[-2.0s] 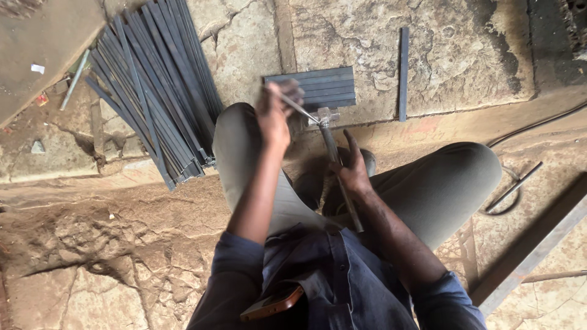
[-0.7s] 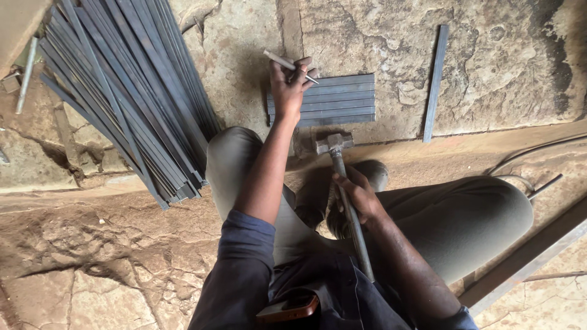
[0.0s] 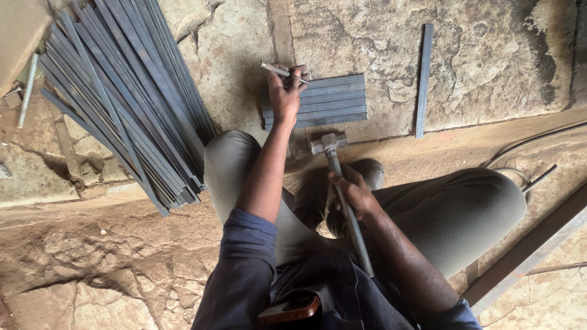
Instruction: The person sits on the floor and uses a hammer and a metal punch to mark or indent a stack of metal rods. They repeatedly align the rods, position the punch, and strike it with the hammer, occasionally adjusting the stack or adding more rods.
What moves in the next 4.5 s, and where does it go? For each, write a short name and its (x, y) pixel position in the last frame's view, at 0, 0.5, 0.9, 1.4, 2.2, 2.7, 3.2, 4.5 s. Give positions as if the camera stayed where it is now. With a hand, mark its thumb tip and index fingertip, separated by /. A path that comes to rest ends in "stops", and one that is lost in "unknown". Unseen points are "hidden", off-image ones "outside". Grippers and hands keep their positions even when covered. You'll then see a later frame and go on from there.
steel-handled hammer: (338, 179) (339, 180) (340, 182) (494, 145) (352, 180) (345, 179) (345, 179) (361, 150)
pointed metal punch: (285, 73) (286, 73) (295, 69) (311, 79) (282, 78) (285, 80) (284, 81) (297, 81)
left hand: (296, 71)/(287, 70) (298, 73)/(288, 70) (308, 73)/(302, 69) (321, 82)/(317, 75) (295, 76)/(289, 76) (297, 78)/(291, 77) (297, 79)/(290, 78) (309, 83)/(305, 80)
right hand: (330, 174)/(331, 170) (331, 175)/(332, 171) (329, 182)/(331, 170) (452, 176)/(451, 145) (345, 174)/(344, 182) (339, 171)/(334, 180) (338, 171)/(333, 179) (350, 150)/(350, 158)

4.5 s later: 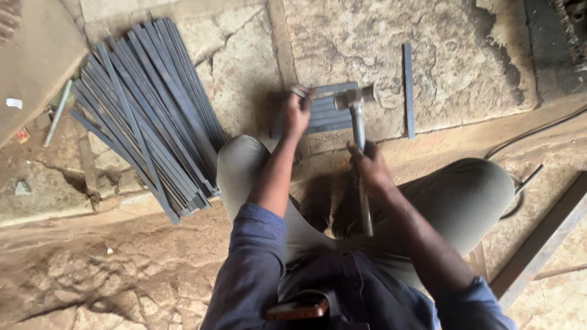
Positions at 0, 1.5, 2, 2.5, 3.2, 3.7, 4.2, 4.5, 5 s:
steel-handled hammer: (360, 138) (350, 155) (367, 145) (375, 84) (409, 82) (403, 67) stops
pointed metal punch: (299, 93) (288, 103) (301, 97) (315, 97) (256, 108) (256, 106) (225, 129) (212, 182) (226, 94)
short flat metal strip: (317, 106) (317, 106) (317, 106) (317, 106) (317, 106) (316, 105) (387, 123) (419, 179) (354, 77)
short flat metal strip: (408, 91) (408, 91) (408, 91) (408, 91) (415, 77) (411, 87) stops
left hand: (309, 94)/(306, 93) (299, 101)/(294, 100) (313, 100)/(308, 100) (318, 103)/(318, 98) (265, 113)/(266, 116) (270, 111)/(265, 115) (256, 130)/(253, 130) (253, 182)/(246, 174) (264, 91)/(258, 90)
right hand: (349, 143)/(350, 152) (336, 171)/(336, 180) (358, 163)/(363, 159) (361, 111)/(366, 97) (392, 92)/(404, 82) (358, 99)/(359, 95) (464, 106)/(477, 91) (508, 142)/(522, 123) (430, 70)/(436, 53)

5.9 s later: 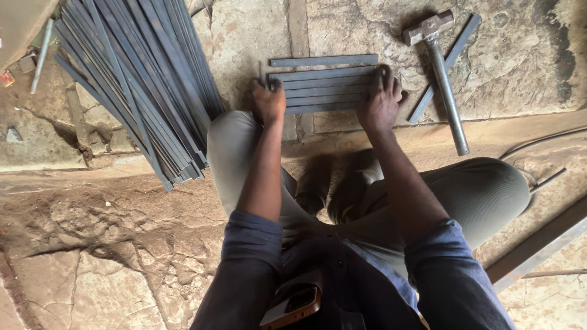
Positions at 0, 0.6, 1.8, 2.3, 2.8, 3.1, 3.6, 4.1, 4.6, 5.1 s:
pointed metal punch: (261, 75) (252, 80) (266, 70) (266, 80) (287, 75) (290, 76) (290, 78) (291, 79) (306, 76) (307, 76)
short flat metal strip: (323, 73) (330, 61) (324, 77) stops
left hand: (276, 79)/(264, 84) (265, 71)/(261, 70) (280, 82)/(271, 82) (268, 70)/(273, 65) (298, 75)/(292, 72) (302, 77)/(296, 74) (300, 78)/(296, 75) (303, 80)/(298, 76) (316, 83)/(314, 75) (317, 84)/(315, 75)
right hand: (367, 92)/(381, 66) (395, 65)/(399, 62) (373, 93)/(379, 76) (395, 73)/(408, 55) (435, 78)/(444, 64) (434, 77)/(440, 64) (433, 75)/(436, 67) (427, 73)/(433, 69) (427, 76)/(437, 71) (421, 85)/(431, 77)

